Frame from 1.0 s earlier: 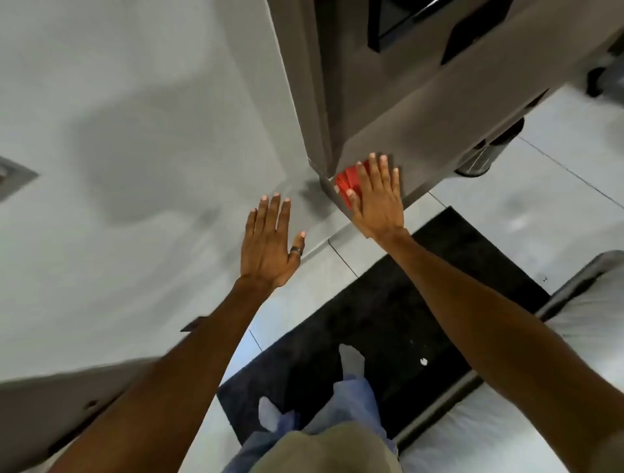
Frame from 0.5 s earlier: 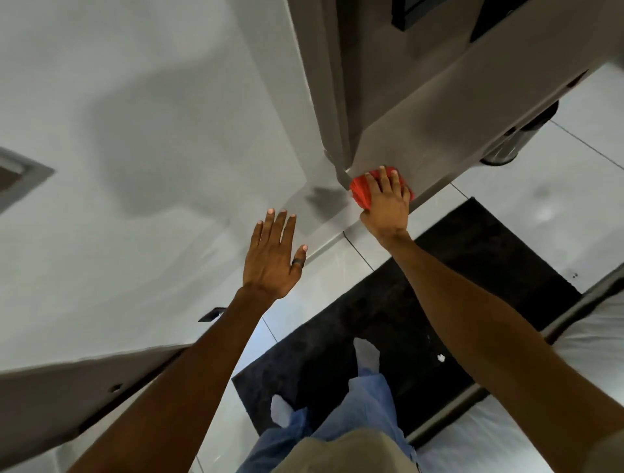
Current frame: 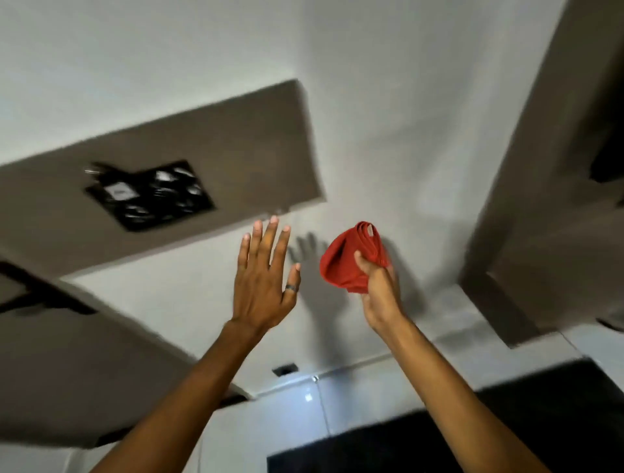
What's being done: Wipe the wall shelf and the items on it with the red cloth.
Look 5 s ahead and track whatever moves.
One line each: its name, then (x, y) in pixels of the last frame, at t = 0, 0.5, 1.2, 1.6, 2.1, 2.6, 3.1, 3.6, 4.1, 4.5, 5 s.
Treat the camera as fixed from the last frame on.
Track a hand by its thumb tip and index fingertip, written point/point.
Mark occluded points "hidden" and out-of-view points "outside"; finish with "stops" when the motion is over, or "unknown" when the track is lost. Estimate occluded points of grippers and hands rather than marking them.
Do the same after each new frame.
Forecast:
red cloth: (353, 257) (189, 200) (188, 191) (187, 194) (173, 170) (189, 186) (180, 177) (190, 184) (192, 199) (187, 185) (140, 210)
left hand: (294, 262)/(281, 225) (103, 227)/(62, 188) (102, 203)/(58, 169) (103, 204)/(58, 170) (105, 204)/(59, 171) (105, 205)/(59, 172) (107, 205)/(61, 171) (108, 205)/(62, 170) (106, 204)/(59, 170) (108, 205)/(62, 172) (102, 207)/(65, 172)
right hand: (352, 255)/(359, 238) (156, 227)/(178, 179) (164, 197)/(165, 167) (165, 198)/(169, 170) (151, 180)/(151, 145) (170, 194)/(161, 165) (155, 193)/(153, 159) (168, 195)/(167, 166) (167, 209)/(168, 183) (171, 188)/(168, 164) (120, 219)/(116, 192)

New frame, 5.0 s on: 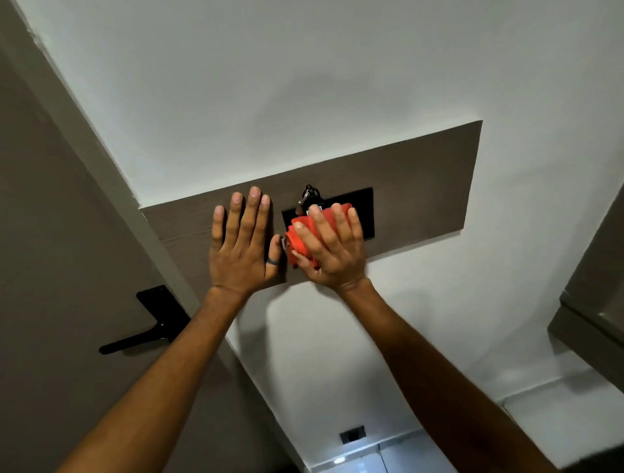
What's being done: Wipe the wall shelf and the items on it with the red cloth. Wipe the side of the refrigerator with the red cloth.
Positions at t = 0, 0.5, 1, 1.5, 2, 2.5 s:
red cloth: (318, 232) (322, 235) (333, 234) (361, 223) (381, 233) (581, 303)
left hand: (272, 231)/(257, 195) (271, 232)/(257, 196) (272, 231)/(258, 195) (271, 231)/(256, 196) (284, 249)/(264, 217) (506, 319)/(485, 289)
right hand: (294, 241)/(300, 215) (297, 242)/(304, 216) (314, 232)/(327, 206) (338, 231)/(343, 203) (358, 242)/(354, 220) (584, 299)/(570, 280)

